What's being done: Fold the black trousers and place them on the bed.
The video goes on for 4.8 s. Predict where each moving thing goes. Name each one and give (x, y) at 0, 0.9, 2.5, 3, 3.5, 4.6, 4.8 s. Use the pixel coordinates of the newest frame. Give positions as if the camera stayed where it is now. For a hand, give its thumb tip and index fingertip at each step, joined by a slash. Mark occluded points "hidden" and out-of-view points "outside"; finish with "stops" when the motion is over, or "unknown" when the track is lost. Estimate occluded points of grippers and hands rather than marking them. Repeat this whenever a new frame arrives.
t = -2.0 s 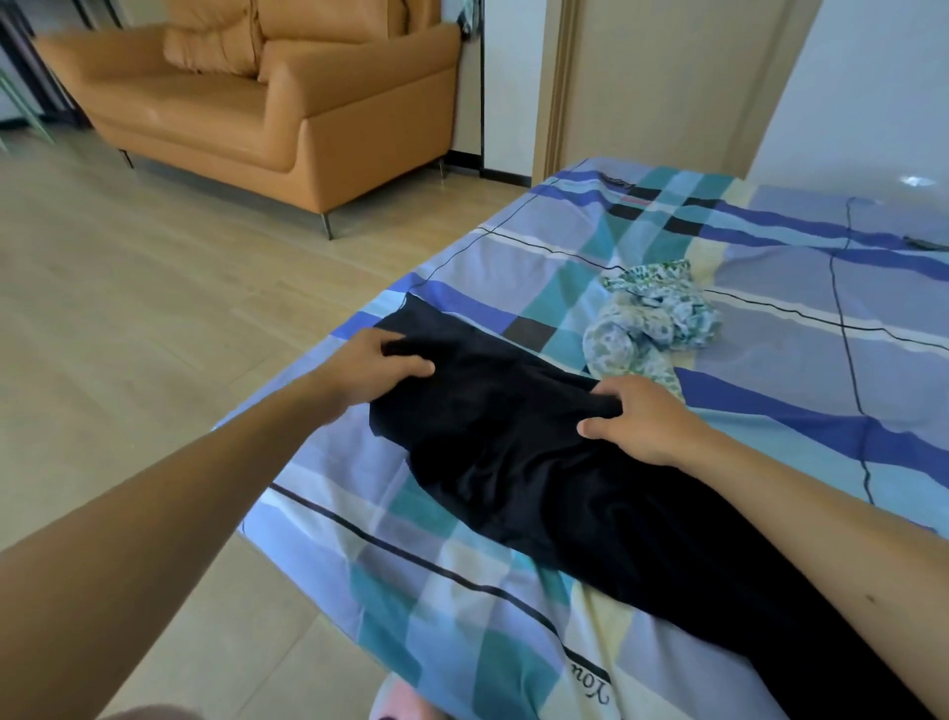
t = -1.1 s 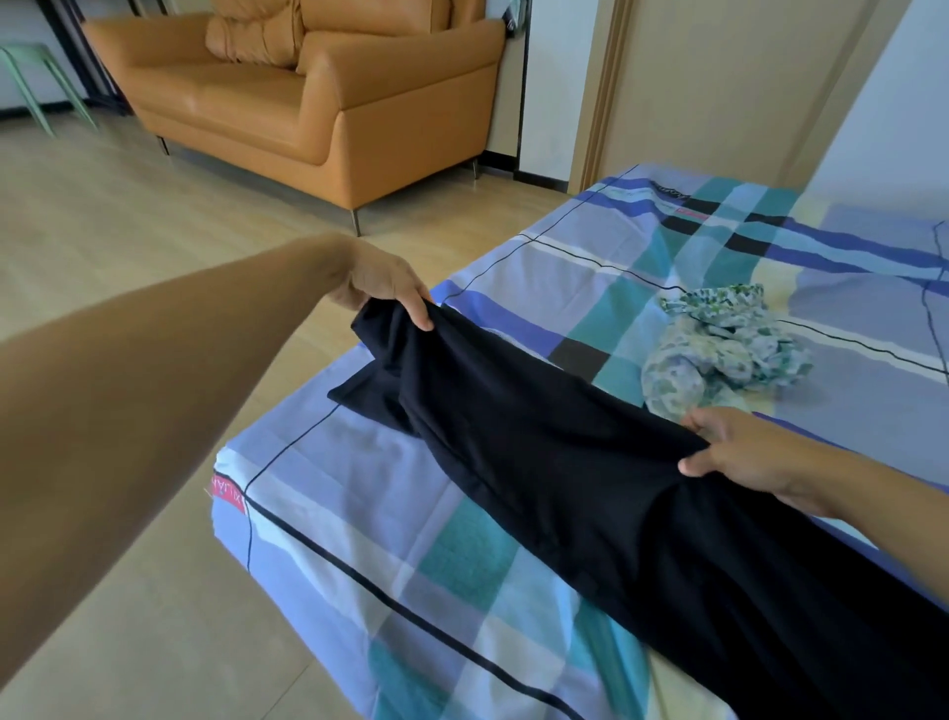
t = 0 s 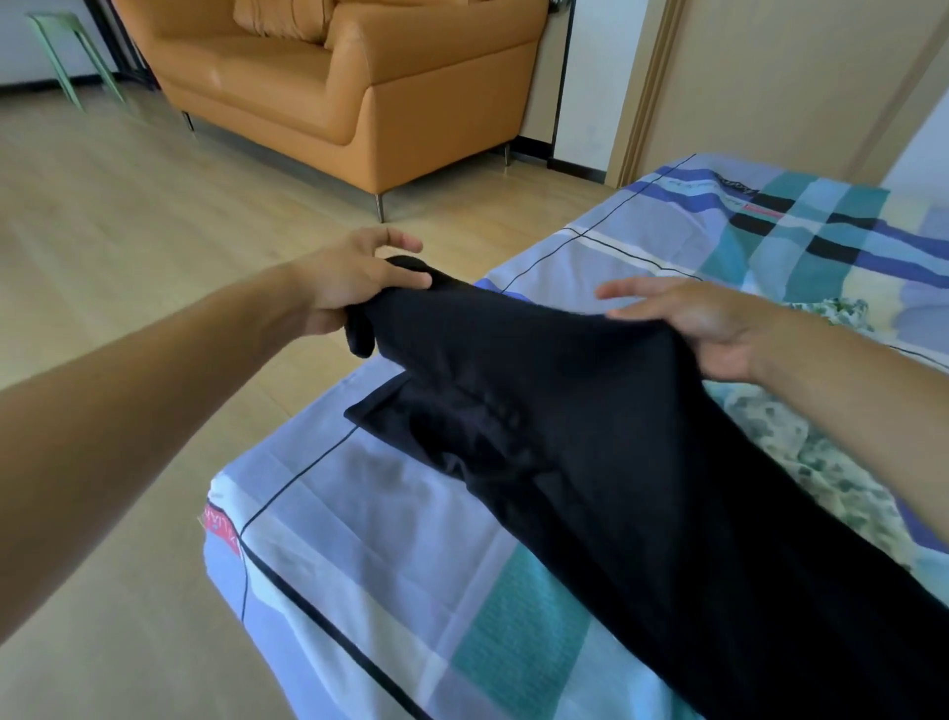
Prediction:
black trousers: (652, 490) (676, 562) (699, 568) outside outside outside outside
left hand: (429, 282)/(426, 256) (367, 339)/(349, 327) (332, 282)/(328, 299) outside outside unknown
right hand: (606, 317)/(589, 299) (630, 400)/(648, 361) (525, 525)/(586, 457) outside unknown

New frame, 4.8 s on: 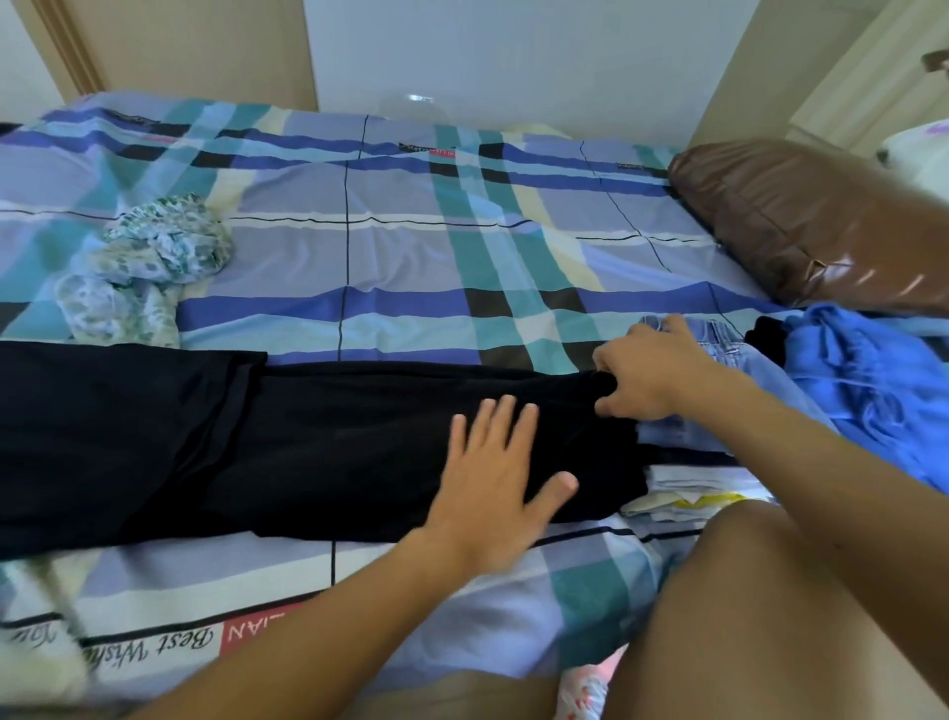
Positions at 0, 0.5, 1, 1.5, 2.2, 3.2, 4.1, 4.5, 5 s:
black trousers: (319, 445) (312, 449) (131, 419) (44, 452) (67, 443) (171, 476) (205, 460) (325, 397) outside
left hand: (570, 474)/(530, 402) (551, 464)/(553, 420) (323, 248)/(352, 264) outside (127, 458)/(113, 387) (184, 327)/(237, 369) (184, 428)/(144, 413) (278, 378)/(251, 346) outside
right hand: (594, 401)/(615, 383) (561, 339)/(575, 315) (423, 266)/(439, 258) (117, 456)/(140, 418) (202, 450)/(202, 383) (178, 358)/(206, 244) (273, 453)/(292, 404) (374, 389)/(381, 321) outside

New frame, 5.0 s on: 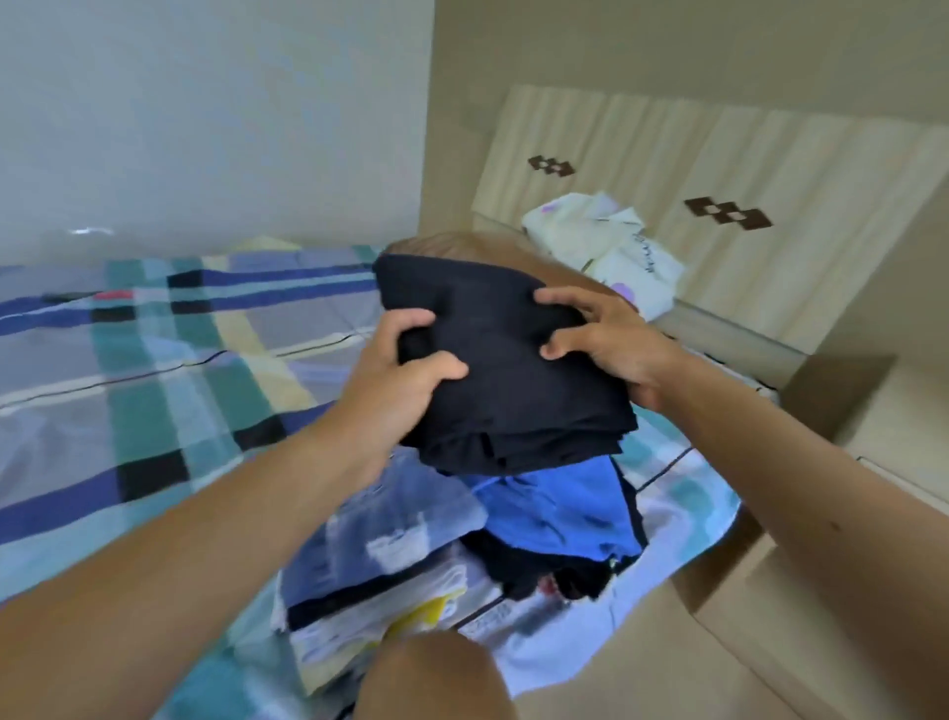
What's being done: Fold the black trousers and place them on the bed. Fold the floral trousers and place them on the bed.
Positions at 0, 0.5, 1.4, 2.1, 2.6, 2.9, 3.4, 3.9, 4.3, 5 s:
black trousers: (504, 371) (568, 451) (541, 415) hidden hidden hidden hidden hidden hidden hidden
left hand: (467, 360)/(446, 311) (561, 425)/(554, 345) (337, 408)/(327, 365) outside outside outside outside outside outside outside
right hand: (545, 355)/(530, 302) (528, 397)/(531, 367) (369, 369)/(375, 339) outside outside outside outside outside outside outside

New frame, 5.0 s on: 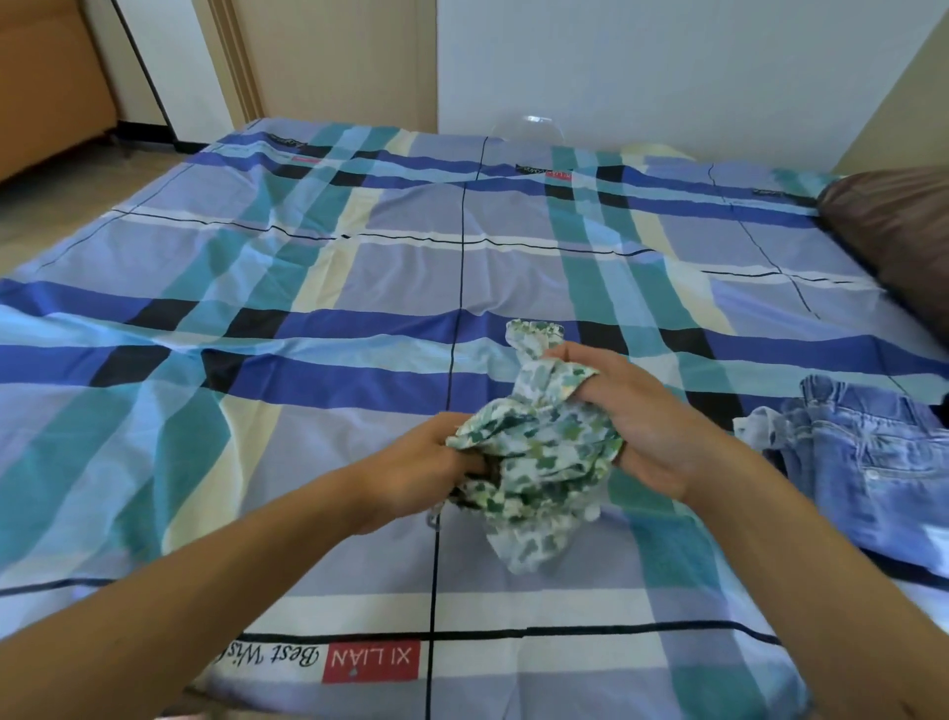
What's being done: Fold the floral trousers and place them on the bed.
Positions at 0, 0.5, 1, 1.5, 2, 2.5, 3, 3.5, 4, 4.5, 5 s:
green floral trousers: (537, 453) (503, 432) (517, 483) (483, 423) (479, 450) (475, 447) (547, 192) (493, 103) (519, 194) (452, 149) (490, 124)
left hand: (486, 469)/(509, 464) (474, 404)/(526, 398) (507, 493)/(513, 468) (428, 352)/(488, 366) (448, 430)/(471, 449) (441, 421)/(352, 387) (577, 68)/(526, 66) outside outside outside outside
right hand: (534, 385)/(521, 381) (547, 414)/(520, 384) (524, 407)/(489, 412) (528, 444)/(500, 434) (541, 395)/(493, 387) (541, 404)/(631, 404) outside/(602, 33) outside outside outside outside

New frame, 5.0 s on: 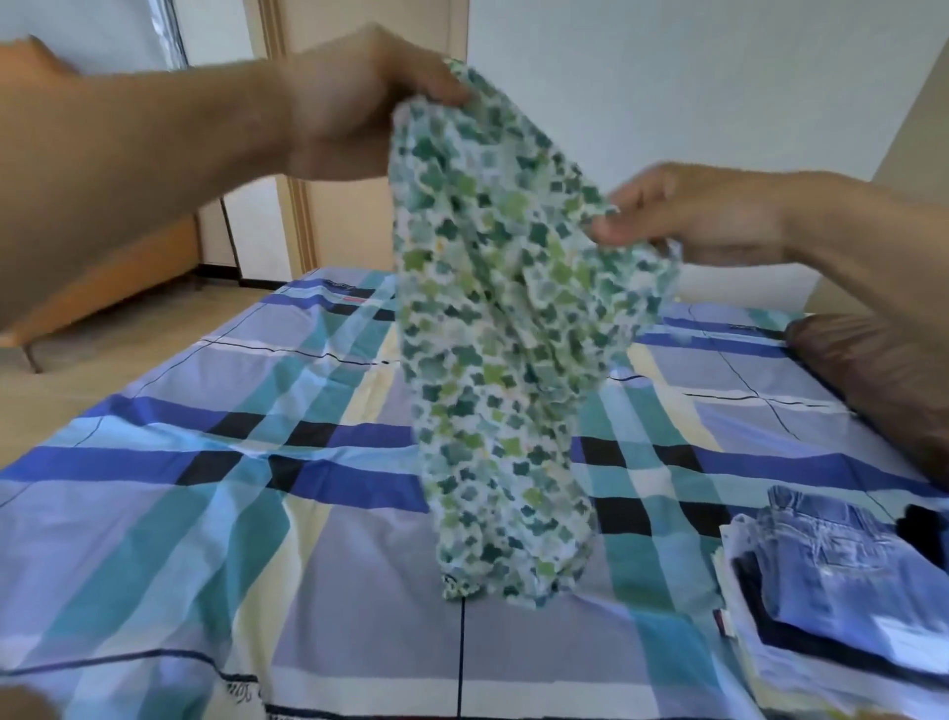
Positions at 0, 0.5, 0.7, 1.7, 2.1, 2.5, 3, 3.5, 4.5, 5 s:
green floral trousers: (512, 327) (536, 288) (543, 296) (520, 358) (484, 314) (509, 258) (507, 234) (497, 324) (490, 218) (453, 451)
left hand: (466, 111)/(504, 138) (493, 182)/(445, 193) (428, 90)/(453, 110) (469, 120)/(460, 158) (425, 83)/(396, 125) (422, 55)/(379, 84) (436, 36)/(386, 50) (475, 78)/(470, 97) (416, 28)/(436, 28) (401, 464)/(437, 420)
right hand: (575, 241)/(602, 269) (555, 106)/(621, 130) (619, 227)/(671, 229) (601, 179)/(610, 197) (628, 130)/(633, 141) (634, 21)/(655, 50) (632, 34)/(662, 30) (552, 85)/(576, 78) (492, 21)/(493, 23) (477, 484)/(475, 457)

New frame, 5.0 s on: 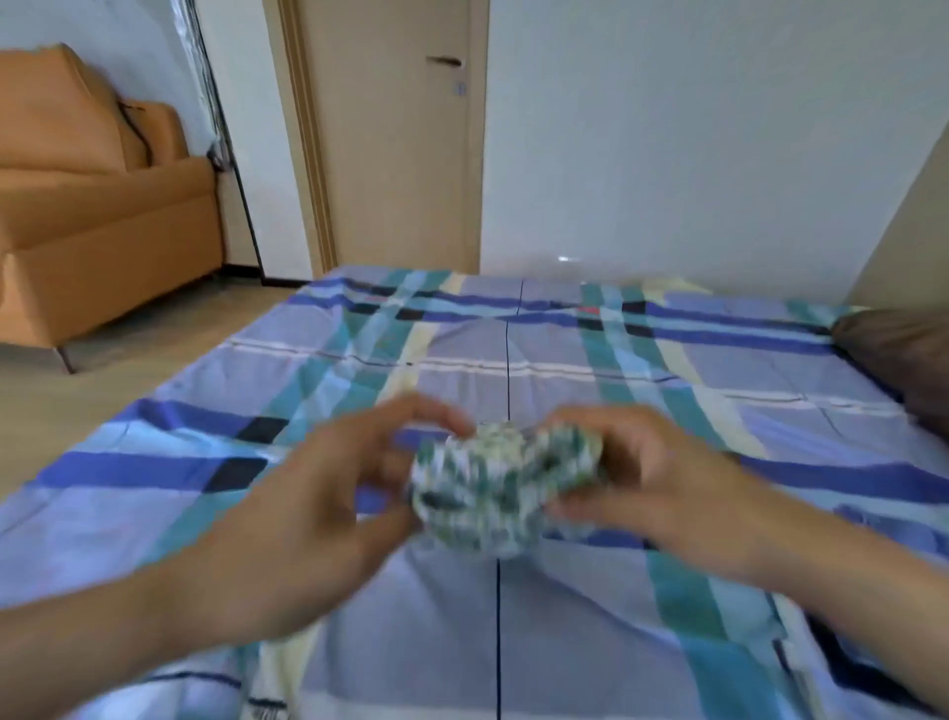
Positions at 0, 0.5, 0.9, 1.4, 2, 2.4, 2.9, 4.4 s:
green floral trousers: (501, 482) (497, 499) (486, 510) (494, 601) (492, 611) (487, 606) (512, 567) (942, 606)
left hand: (442, 496)/(484, 448) (450, 421)/(448, 394) (447, 617)/(472, 537) (431, 594)/(414, 608) (490, 613)/(491, 540) (474, 600)/(436, 577) (505, 567)/(493, 534) outside/(915, 525)
right hand: (530, 522)/(528, 491) (506, 415)/(504, 401) (516, 626)/(500, 544) (540, 613)/(549, 619) (489, 610)/(494, 541) (488, 620)/(498, 546) (531, 573)/(567, 505) outside

